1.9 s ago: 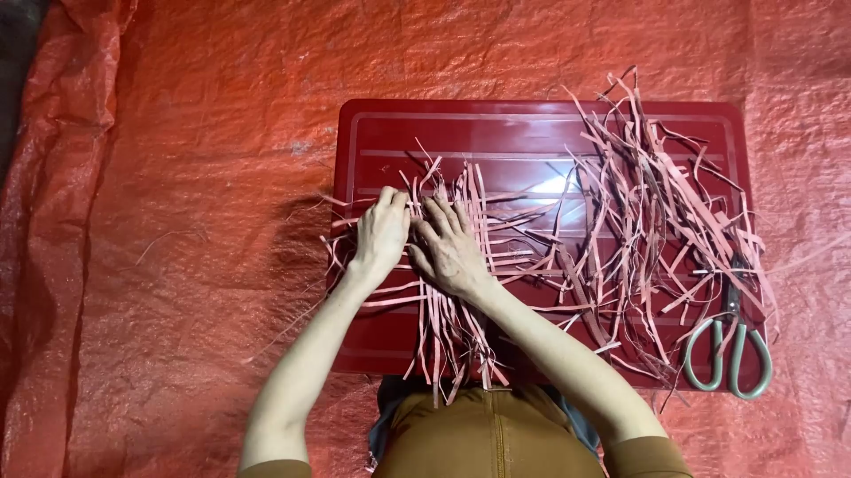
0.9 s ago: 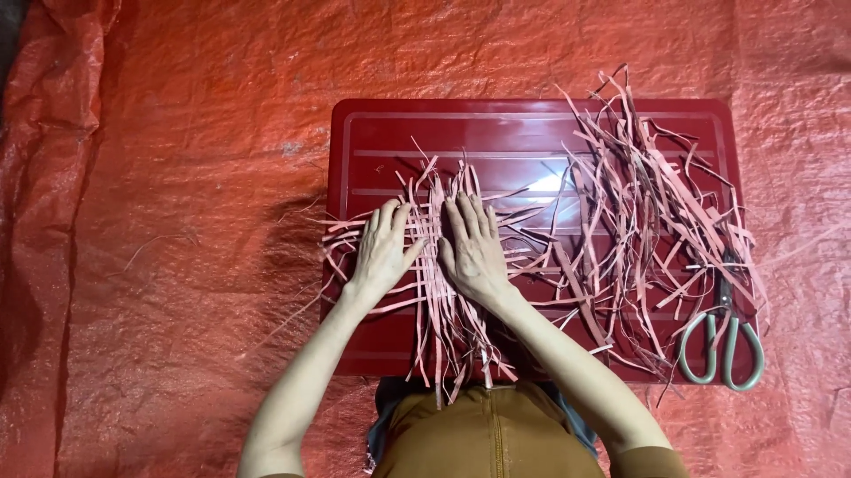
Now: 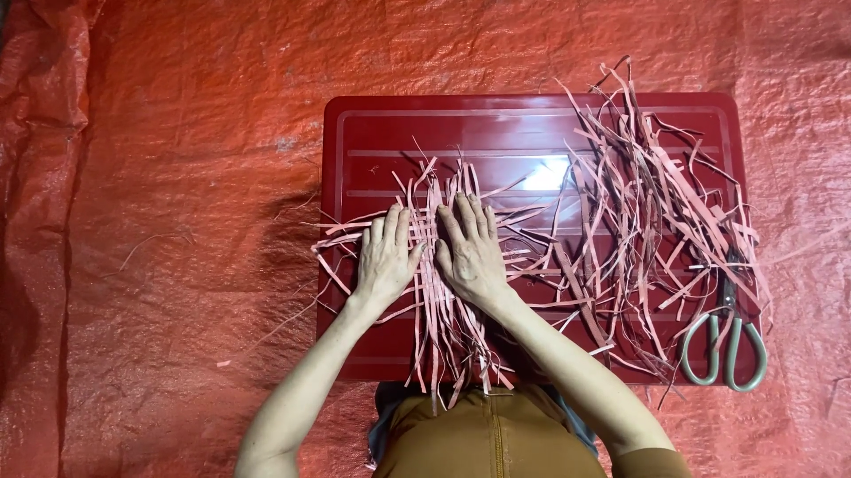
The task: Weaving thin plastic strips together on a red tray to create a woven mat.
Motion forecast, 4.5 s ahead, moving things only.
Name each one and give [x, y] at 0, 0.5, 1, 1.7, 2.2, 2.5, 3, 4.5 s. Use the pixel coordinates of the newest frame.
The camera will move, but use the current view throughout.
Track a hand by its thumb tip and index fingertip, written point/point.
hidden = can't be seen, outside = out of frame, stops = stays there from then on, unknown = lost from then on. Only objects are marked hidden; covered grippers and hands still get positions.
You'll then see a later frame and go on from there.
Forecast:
left hand: [423, 244]/[405, 212] [423, 243]/[407, 214] [424, 241]/[408, 213] [423, 242]/[416, 210] [422, 243]/[417, 214] [422, 243]/[417, 214] [422, 244]/[423, 214] [422, 242]/[417, 209]

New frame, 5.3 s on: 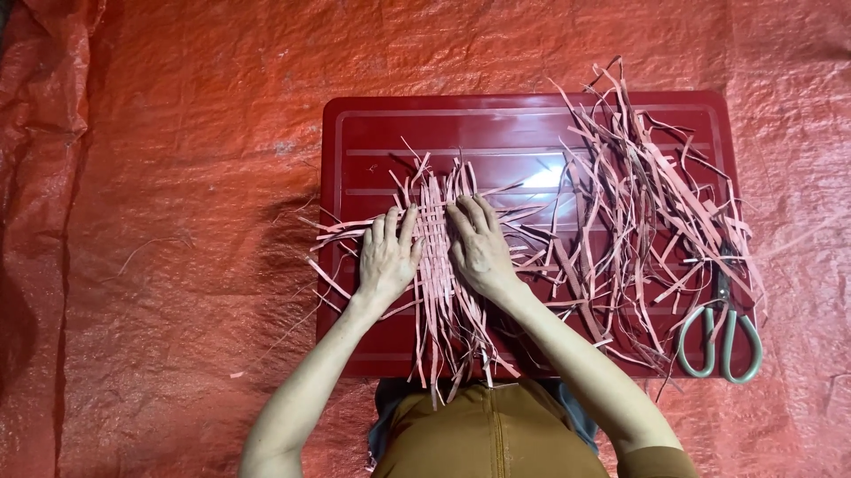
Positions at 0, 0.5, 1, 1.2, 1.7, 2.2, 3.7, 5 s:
left hand: [420, 240]/[413, 208] [420, 239]/[413, 209] [420, 239]/[413, 209] [421, 240]/[413, 208] [421, 240]/[414, 209] [419, 240]/[414, 209] [460, 279]/[456, 231] [468, 271]/[463, 221]
right hand: [457, 242]/[447, 210] [458, 245]/[443, 208] [473, 230]/[465, 194] [498, 213]/[483, 184] [484, 245]/[481, 209] [477, 248]/[470, 210] [499, 287]/[493, 257] [489, 240]/[483, 200]

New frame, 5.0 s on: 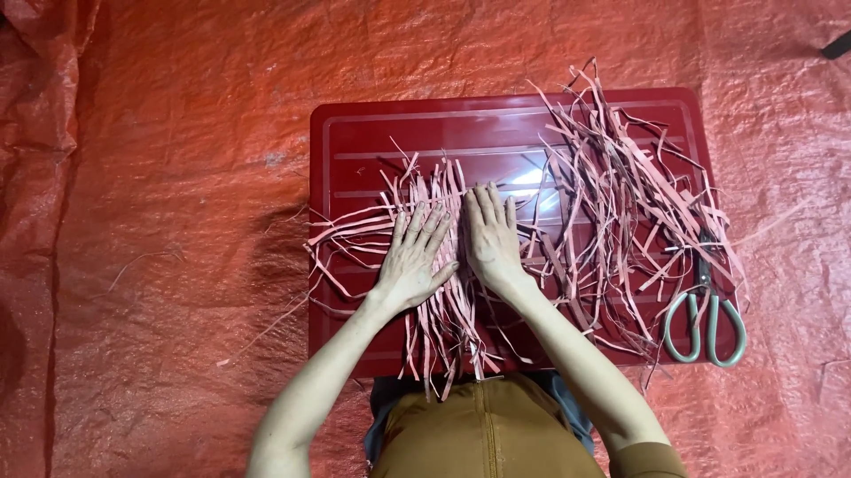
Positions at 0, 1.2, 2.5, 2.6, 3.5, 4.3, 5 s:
left hand: [456, 266]/[449, 218] [445, 243]/[428, 203] [443, 242]/[415, 203] [443, 241]/[416, 204] [435, 236]/[419, 211] [392, 326]/[395, 309] [397, 268]/[392, 237]
right hand: [475, 236]/[468, 197] [449, 227]/[445, 196] [451, 231]/[443, 203] [451, 230]/[443, 204] [456, 228]/[448, 208] [477, 258]/[470, 241] [443, 257]/[446, 218]

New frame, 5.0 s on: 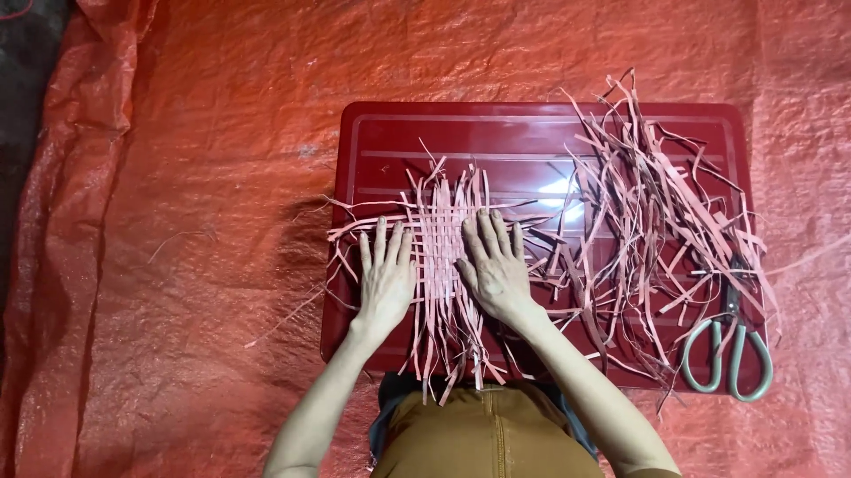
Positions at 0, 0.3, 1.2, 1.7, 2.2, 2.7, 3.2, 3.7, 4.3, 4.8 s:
left hand: [411, 266]/[409, 236] [414, 266]/[412, 232] [420, 264]/[419, 230] [419, 245]/[407, 213] [421, 243]/[408, 211] [420, 245]/[411, 210] [406, 237]/[408, 214] [406, 245]/[410, 214] [406, 223]/[410, 208] [408, 215]/[406, 210]
right hand: [457, 260]/[464, 222] [457, 260]/[463, 222] [458, 261]/[464, 223] [457, 261]/[463, 223] [457, 261]/[463, 223] [420, 245]/[430, 207] [418, 252]/[414, 227] [418, 259]/[416, 236] stops

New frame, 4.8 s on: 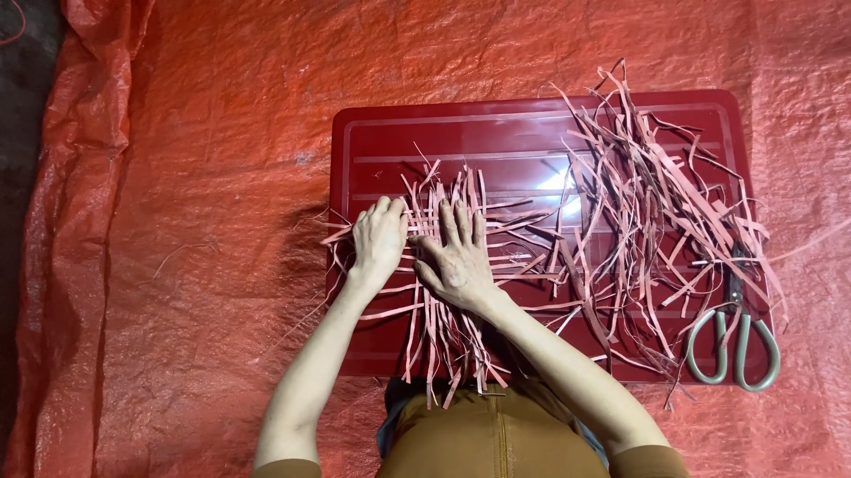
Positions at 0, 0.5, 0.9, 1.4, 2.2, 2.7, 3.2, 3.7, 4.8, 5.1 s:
left hand: [404, 220]/[402, 216] [403, 222]/[404, 218] [405, 256]/[405, 215] [411, 267]/[403, 214] [413, 264]/[403, 212] [410, 266]/[404, 211] [399, 286]/[403, 244] [405, 308]/[401, 301] [428, 308]/[434, 264] [424, 299]/[431, 268]
right hand: [416, 264]/[413, 241] [416, 263]/[414, 240] [413, 267]/[413, 239] [419, 259]/[417, 227] [414, 297]/[421, 238] [412, 294]/[411, 250] [412, 295]/[414, 252] [413, 292]/[414, 251] [478, 305]/[466, 261] [486, 299]/[471, 263]

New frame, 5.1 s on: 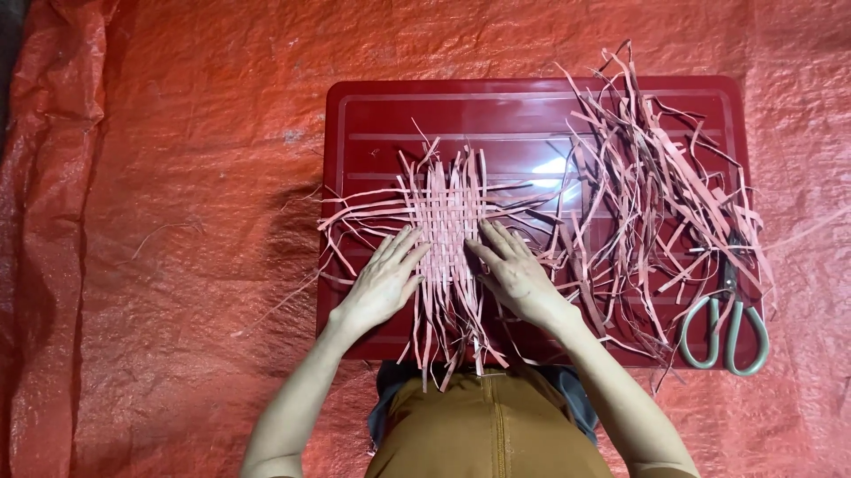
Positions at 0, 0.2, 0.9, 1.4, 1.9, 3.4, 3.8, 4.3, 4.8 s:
pink woven strip mat: [445, 234] [445, 235] [445, 231] [445, 231] [446, 231] [414, 230] [332, 190] [424, 219] [448, 225]
left hand: [421, 281]/[428, 250] [420, 280]/[428, 249] [420, 285]/[428, 249] [420, 284]/[428, 250] [418, 282]/[428, 250] [378, 261]/[369, 235] [284, 232]/[271, 200] [382, 219]/[390, 196] [406, 190]/[389, 141]
right hand: [483, 283]/[469, 245] [485, 279]/[470, 246] [487, 283]/[470, 245] [487, 278]/[469, 246] [487, 277]/[470, 247] [460, 287]/[449, 264] [524, 269]/[524, 243] [563, 241]/[565, 213] [562, 239]/[565, 213]

